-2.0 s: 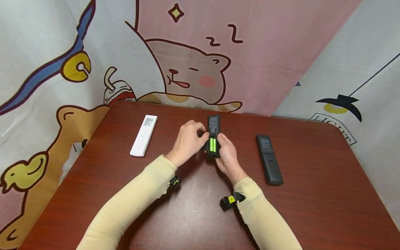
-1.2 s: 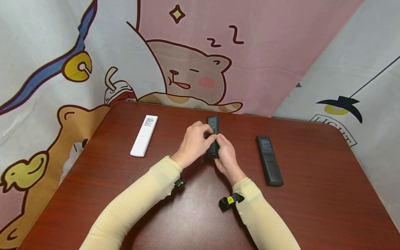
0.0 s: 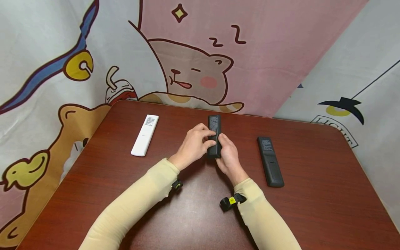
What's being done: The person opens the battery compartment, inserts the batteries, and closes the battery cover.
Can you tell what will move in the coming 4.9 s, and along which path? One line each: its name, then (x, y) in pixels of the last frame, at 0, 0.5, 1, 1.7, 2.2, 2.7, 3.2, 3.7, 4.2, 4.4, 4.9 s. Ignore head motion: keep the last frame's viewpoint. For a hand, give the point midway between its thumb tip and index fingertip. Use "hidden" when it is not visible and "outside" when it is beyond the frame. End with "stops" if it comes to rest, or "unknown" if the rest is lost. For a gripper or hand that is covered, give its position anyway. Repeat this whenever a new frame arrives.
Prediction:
small black remote: (215, 136) (214, 136) (214, 136) (215, 136) (215, 135) (218, 135) (221, 134) (225, 133) (231, 134) (233, 134) (236, 136)
small remote's black battery cover: (214, 146) (214, 146) (215, 146) (215, 145) (215, 145) (218, 146) (221, 145) (226, 144) (231, 144) (234, 144) (238, 145)
left hand: (220, 138) (220, 138) (220, 138) (220, 139) (217, 139) (210, 137) (201, 134) (194, 132) (190, 132) stops
right hand: (221, 132) (220, 131) (220, 131) (220, 131) (219, 134) (222, 135) (226, 134) (231, 134) (237, 133) (239, 134) (242, 134)

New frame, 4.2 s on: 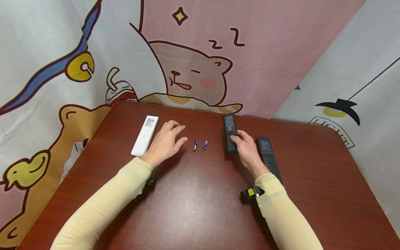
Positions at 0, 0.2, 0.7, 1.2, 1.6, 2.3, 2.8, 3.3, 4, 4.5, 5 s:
small black remote: (230, 134) (233, 135) (236, 137) (240, 137) (241, 137) (243, 139) (243, 136) stops
small remote's black battery cover: (231, 144) (233, 145) (237, 146) (239, 146) stops
left hand: (190, 132) (189, 133) (188, 133) (189, 135) (191, 137) (196, 138) (198, 141) (200, 141) (202, 142) (206, 143) (210, 145)
right hand: (236, 134) (238, 134) (241, 135) (244, 135) (246, 135) (250, 137) (260, 138) (269, 140) (276, 149) (275, 154) (271, 157)

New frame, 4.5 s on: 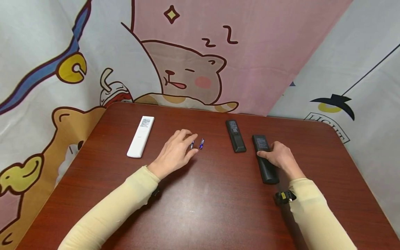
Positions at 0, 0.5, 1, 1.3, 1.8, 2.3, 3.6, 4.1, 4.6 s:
large black remote: (265, 160) (263, 159) (256, 158) (249, 154) (238, 150) (228, 147) (215, 143) (213, 141) (211, 139)
large remote's black battery cover: (267, 169) (266, 168) (262, 167) (256, 163) (244, 157) (234, 156) (218, 153) (215, 153) (215, 150)
left hand: (201, 143) (205, 144) (205, 143) (207, 144) (209, 143) (209, 144) (217, 147) (220, 149) (222, 154)
right hand: (271, 152) (267, 154) (265, 149) (260, 144) (251, 139) (243, 138) (227, 135) (226, 133) (225, 129)

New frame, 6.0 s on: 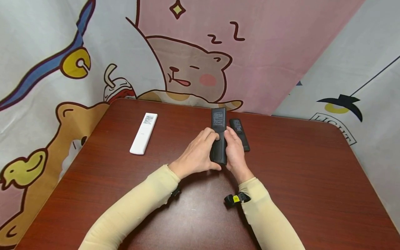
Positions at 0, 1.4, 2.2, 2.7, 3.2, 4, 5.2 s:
large remote's black battery cover: (217, 149) (213, 148) (213, 148) (209, 147) (199, 145) (189, 146) (184, 149)
left hand: (224, 154) (219, 145) (216, 142) (211, 139) (202, 137) (194, 137) (189, 142)

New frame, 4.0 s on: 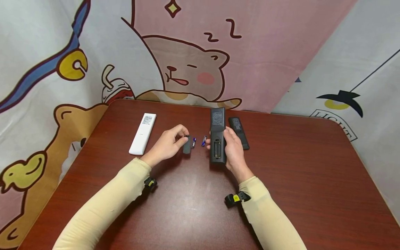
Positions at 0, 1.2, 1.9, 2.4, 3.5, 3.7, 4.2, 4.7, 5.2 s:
left hand: (192, 137) (188, 141) (186, 142) (188, 140) (198, 138) stops

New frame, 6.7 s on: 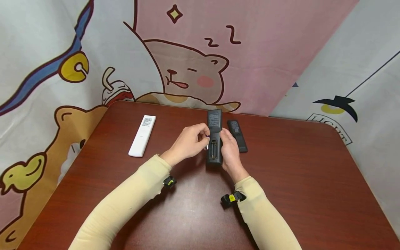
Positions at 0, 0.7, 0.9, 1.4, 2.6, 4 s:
blue battery: (207, 142) (212, 146) (213, 147) (215, 149) (216, 149) (219, 149)
left hand: (213, 137) (217, 140) (218, 141) (220, 143) (222, 145) (223, 146)

